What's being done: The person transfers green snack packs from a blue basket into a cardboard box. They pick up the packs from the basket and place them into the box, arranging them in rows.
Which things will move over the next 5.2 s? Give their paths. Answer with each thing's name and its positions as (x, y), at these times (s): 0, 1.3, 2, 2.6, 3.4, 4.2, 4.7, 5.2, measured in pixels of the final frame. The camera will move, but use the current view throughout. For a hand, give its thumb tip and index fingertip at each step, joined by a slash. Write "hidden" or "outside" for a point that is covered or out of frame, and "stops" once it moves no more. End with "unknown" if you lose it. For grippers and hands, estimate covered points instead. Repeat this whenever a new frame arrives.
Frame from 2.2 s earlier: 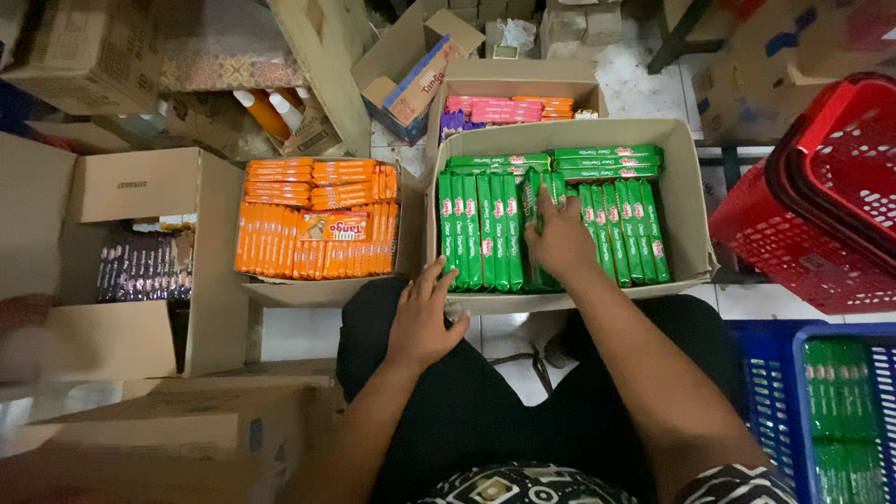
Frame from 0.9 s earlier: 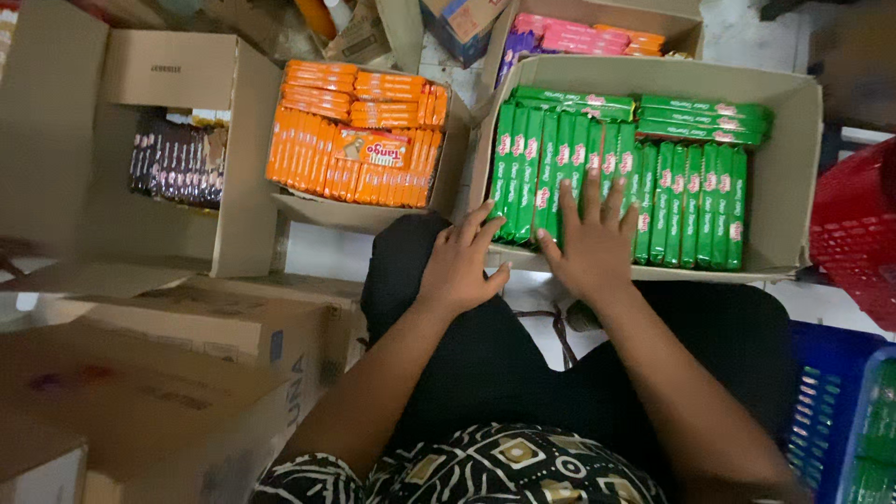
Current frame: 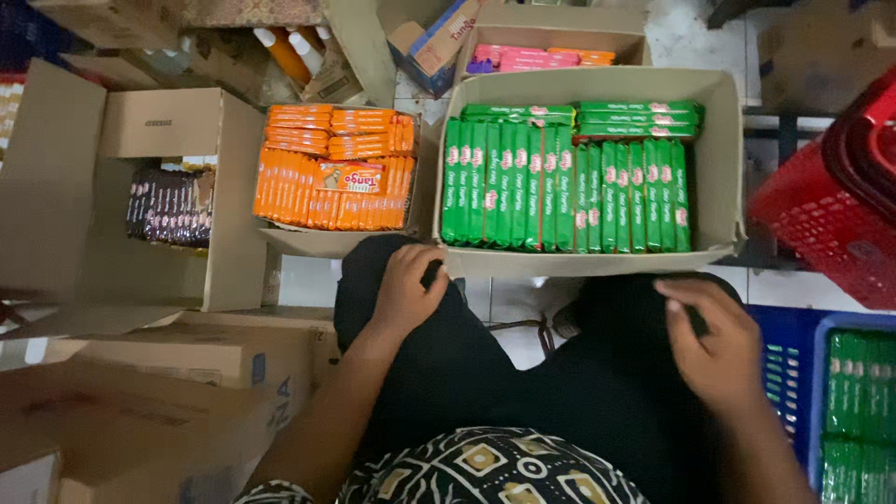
bunch of green wafer packs: hidden outside outside outside (784, 288) (615, 210) (606, 210) (614, 219)
left hand: (445, 270)/(448, 254) outside outside outside (535, 312)/(551, 263) (466, 285)/(478, 244) (466, 285)/(476, 241) (468, 298)/(473, 274)
right hand: (674, 305)/(658, 290) outside outside outside (814, 336)/outside (579, 236)/(608, 192) (550, 248)/(570, 201) (628, 321)/(625, 306)

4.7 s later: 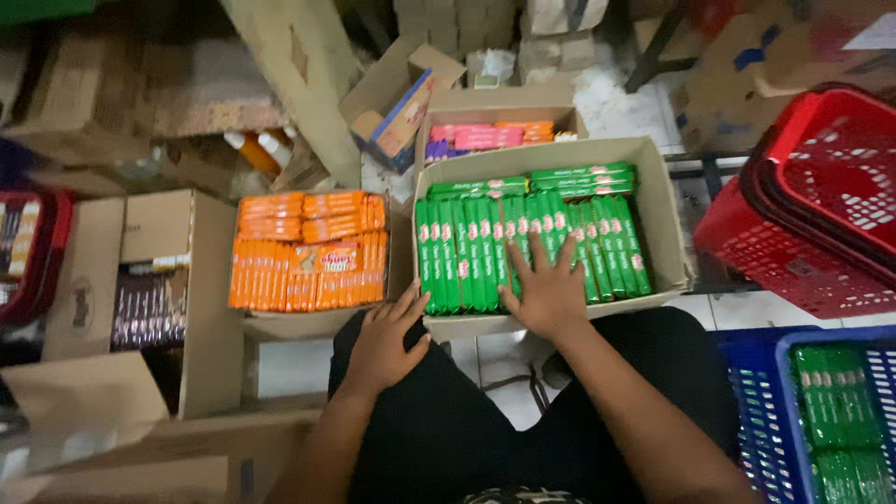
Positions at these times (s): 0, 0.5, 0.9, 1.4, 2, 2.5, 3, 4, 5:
bunch of green wafer packs: outside outside outside outside outside outside outside (730, 324) (822, 369)
left hand: (427, 336)/(431, 292) (430, 348)/(430, 323) (623, 389)/(641, 377) (824, 489)/(868, 470) outside/(856, 487) outside/(850, 486) outside/(857, 490) (454, 356)/(450, 313) (626, 347)/(649, 326)
right hand: (500, 289)/(512, 245) (580, 347)/(575, 333) (691, 420)/(685, 384) outside/(884, 482) outside outside outside (749, 342)/(787, 290) (772, 373)/(808, 349)

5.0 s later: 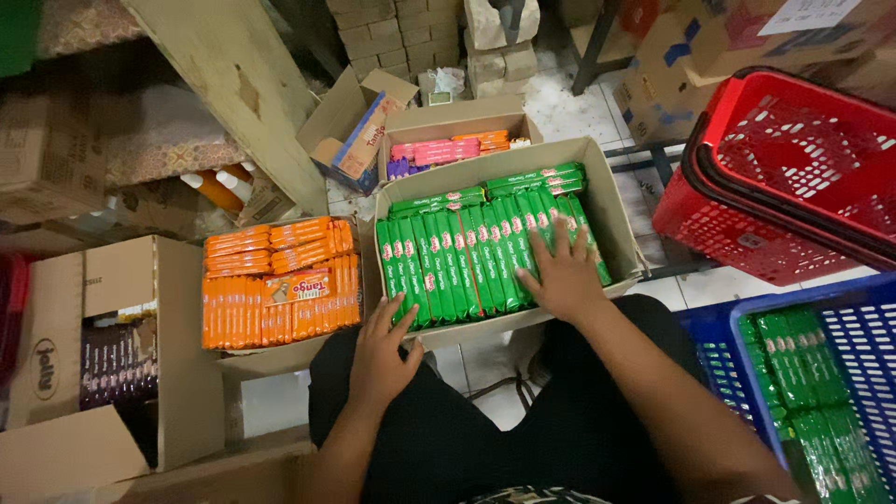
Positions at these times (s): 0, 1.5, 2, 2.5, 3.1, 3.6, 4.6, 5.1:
bunch of green wafer packs: (549, 239) (364, 269) stops
bunch of green wafer packs: (632, 295) (632, 295) (632, 295) (636, 300) (639, 316) (624, 304) (625, 305) (646, 307)
left hand: (416, 341)/(419, 311) (418, 362)/(423, 338) (607, 355)/(609, 302) (610, 346)/(614, 301) (612, 342)/(614, 298) (612, 342)/(614, 298) (609, 341)/(609, 305) (607, 341)/(608, 313)
right hand: (519, 272)/(532, 232) (488, 362)/(477, 345) (648, 296)/(646, 280) (637, 330)/(626, 293) (631, 317)/(675, 330) (625, 308)/(630, 310) (605, 309)/(626, 285) (630, 305)/(650, 276)

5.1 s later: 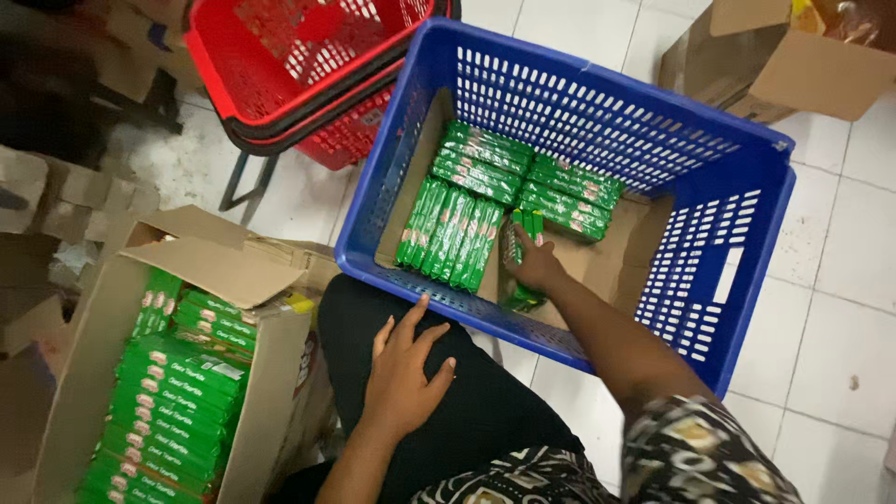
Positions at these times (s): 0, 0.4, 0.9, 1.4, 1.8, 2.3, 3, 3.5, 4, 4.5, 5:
bunch of green wafer packs: (524, 259) (522, 233) (236, 367) (174, 352) (167, 361) (190, 367) stops
bunch of green wafer packs: (475, 246) (475, 246) (475, 246) (475, 246) (475, 246) (475, 246) (475, 246) (475, 246) (475, 246) (475, 246) (503, 264)
left hand: (452, 359)/(449, 325) (383, 384)/(386, 358) outside outside outside outside (307, 368)/(280, 335) outside (279, 447)/(256, 418) (410, 374)/(415, 328) (415, 354)/(430, 323)
right hand: (504, 267)/(517, 225) (541, 247)/(526, 198) (248, 411)/(201, 332) (183, 386)/(145, 363) (153, 406)/(135, 368) (175, 397)/(167, 341) (370, 333)/(390, 281) (269, 483)/(220, 472) (371, 390)/(353, 384) (484, 283)/(481, 271) (497, 295)/(490, 267)

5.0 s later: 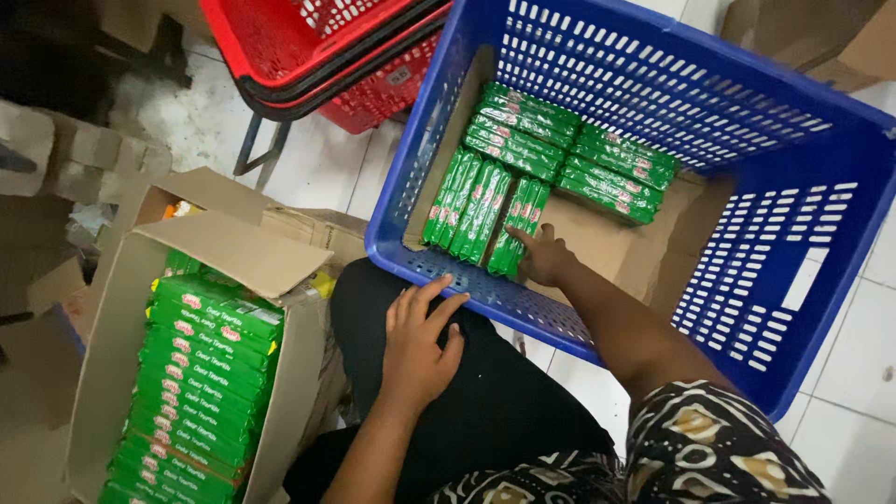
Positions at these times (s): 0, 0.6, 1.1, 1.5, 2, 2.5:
bunch of green wafer packs: (518, 228) (498, 220) (563, 258) (477, 306) outside outside
left hand: (448, 327)/(462, 294) (427, 335)/(439, 300) (444, 358)/(456, 325) (332, 502)/(329, 476) outside outside
right hand: (512, 261)/(504, 231) (486, 226)/(515, 207) (589, 224)/(557, 219) (515, 294)/(504, 287) outside outside

